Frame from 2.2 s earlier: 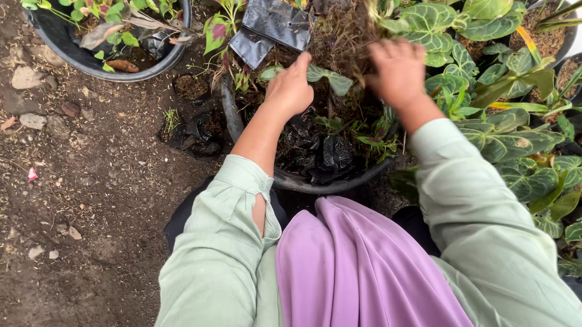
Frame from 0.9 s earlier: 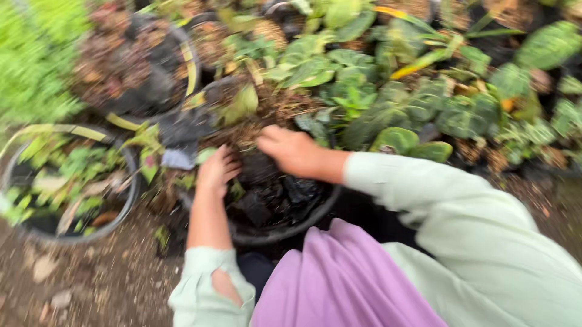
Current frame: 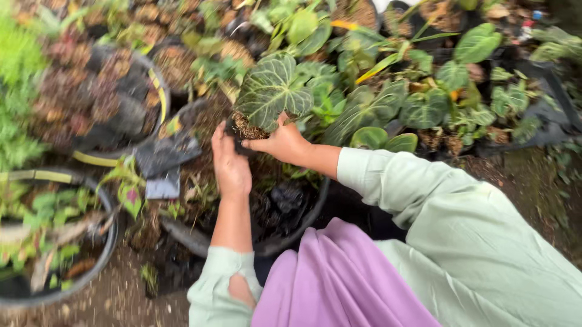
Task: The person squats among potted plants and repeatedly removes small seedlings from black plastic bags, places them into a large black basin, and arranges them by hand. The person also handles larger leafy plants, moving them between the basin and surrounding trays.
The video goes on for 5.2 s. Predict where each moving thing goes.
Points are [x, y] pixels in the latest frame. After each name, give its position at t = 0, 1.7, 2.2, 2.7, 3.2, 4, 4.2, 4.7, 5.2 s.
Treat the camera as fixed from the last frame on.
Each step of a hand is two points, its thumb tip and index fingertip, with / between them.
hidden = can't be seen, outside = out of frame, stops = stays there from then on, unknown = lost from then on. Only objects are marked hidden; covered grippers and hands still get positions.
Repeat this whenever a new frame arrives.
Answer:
bagged plant with a large dark veined leaf: [257, 116] hidden [493, 103] [437, 175] [437, 189] [420, 200] [432, 192] [401, 166] [412, 157]
bagged seedling with a small pale veined leaf: hidden [424, 145] [424, 145] [424, 145] [424, 145] [409, 154] [408, 165] [391, 152] [435, 147]
left hand: [226, 139]/[223, 123] [196, 183]/[194, 186] [186, 191]/[187, 194] [324, 127]/[329, 125] [403, 156]/[393, 156] [395, 158]/[386, 158] [389, 168]/[384, 167] [373, 154]/[373, 157] [412, 149]/[411, 153]

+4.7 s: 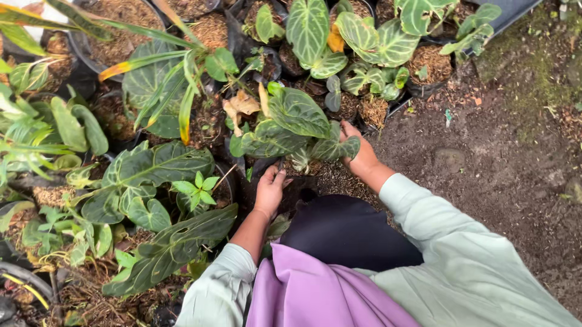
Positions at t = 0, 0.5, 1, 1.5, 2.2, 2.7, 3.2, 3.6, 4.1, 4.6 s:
bagged seedling with a small pale veined leaf: [298, 162] [343, 138] [343, 106] outside outside outside hidden hidden hidden hidden
clump of dry brown roots and stems: [99, 295] [99, 295] [99, 295] [99, 295] [99, 295] [99, 295] [99, 295] [99, 295] [105, 268] [117, 274]
left hand: [285, 165]/[288, 169] [318, 150]/[323, 150] [322, 121]/[325, 118] [209, 182]/[217, 171] [207, 219]/[210, 210] [195, 227]/[200, 220] outside/[108, 326] [159, 272]/[139, 264] [120, 274]/[121, 269] [138, 286]/[131, 282]
right hand: [342, 148]/[338, 122] [391, 110]/[387, 95] [369, 96]/[359, 75] outside outside outside [190, 55]/[182, 49] [197, 269]/[185, 279] [187, 206]/[178, 198] [167, 224]/[170, 218]

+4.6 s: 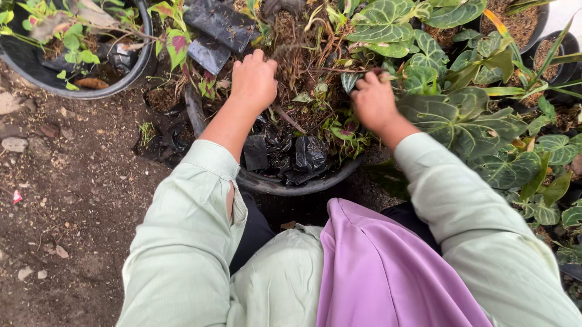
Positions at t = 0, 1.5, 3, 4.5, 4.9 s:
bagged plant with pale oval leaves: hidden [339, 63] outside outside outside
clump of dry brown roots and stems: [286, 59] [261, 69] stops
left hand: [271, 82]/[270, 73] [316, 75]/[323, 60] [419, 120]/[410, 99] [420, 106]/[422, 68] [301, 56]/[300, 46]
right hand: [355, 96]/[357, 96] [316, 110]/[351, 64] outside outside [489, 5]/outside

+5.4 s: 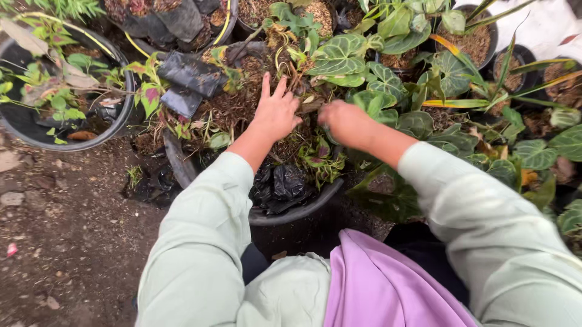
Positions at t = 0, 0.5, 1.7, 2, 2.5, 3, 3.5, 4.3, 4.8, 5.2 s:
bagged plant with olive-yellow leaves: hidden [301, 75] [320, 83] [298, 99] [283, 93] [346, 38] outside hidden hidden hidden
left hand: [298, 119]/[293, 100] [262, 120]/[261, 123] [293, 76]/[306, 74] [290, 91]/[291, 82] [268, 89]/[268, 79] [281, 63]/[286, 44] [229, 77]/[220, 62] [194, 117]/[183, 107] [262, 113]/[257, 100] [286, 128]/[280, 112]
right hand: [333, 127]/[319, 122] [316, 84]/[310, 76] [348, 67]/[341, 64] [310, 94]/[316, 85] [291, 103]/[301, 83] [359, 50]/[378, 11] outside [536, 89]/[541, 95] [518, 80]/[523, 58] [328, 103]/[319, 100]

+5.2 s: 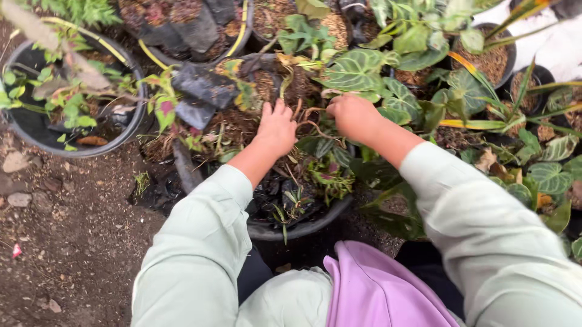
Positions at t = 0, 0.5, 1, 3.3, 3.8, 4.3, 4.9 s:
bagged seedling with a wilted cream leaf: [293, 80] [271, 91] [308, 86] hidden hidden hidden hidden
left hand: [296, 141]/[290, 124] [293, 166]/[293, 157] [300, 173]/[301, 160] [261, 153]/[251, 137] [295, 162]/[292, 142] [237, 199]/[228, 189] [264, 191]/[257, 168]
right hand: [341, 118]/[331, 115] [271, 82]/[283, 76] [331, 78]/[328, 77] unknown

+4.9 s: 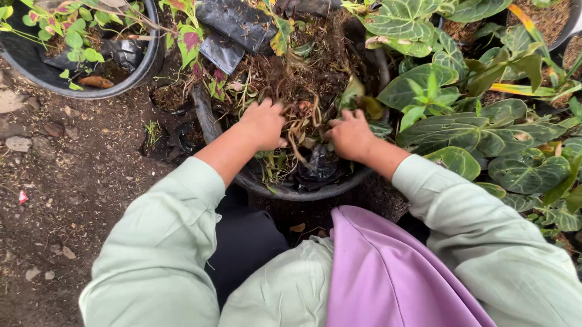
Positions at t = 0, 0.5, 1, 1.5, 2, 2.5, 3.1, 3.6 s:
bunch of flat empty black plastic bags: [232, 32] [232, 32] [240, 42] [243, 24] [258, 53] [36, 104] [111, 171] [111, 171]
bagged seedling with a yellow-edged leaf: [280, 32] [280, 32] [280, 32] [280, 32] [280, 32] [280, 32] [280, 32] [296, 41]
left hand: [286, 147]/[278, 123] [279, 149]/[274, 137] [235, 61]/[221, 48] [232, 37]/[221, 37] [261, 59]/[244, 40] [57, 103]/[27, 100] [110, 145]/[66, 148] [240, 55]/[247, 48]
right hand: [337, 143]/[327, 138] [249, 49]/outside [261, 60]/[270, 27] [289, 55]/[302, 50] [291, 58]/[289, 53] [330, 66]/[326, 57] [311, 43]/[322, 26] [320, 55]/[317, 42]

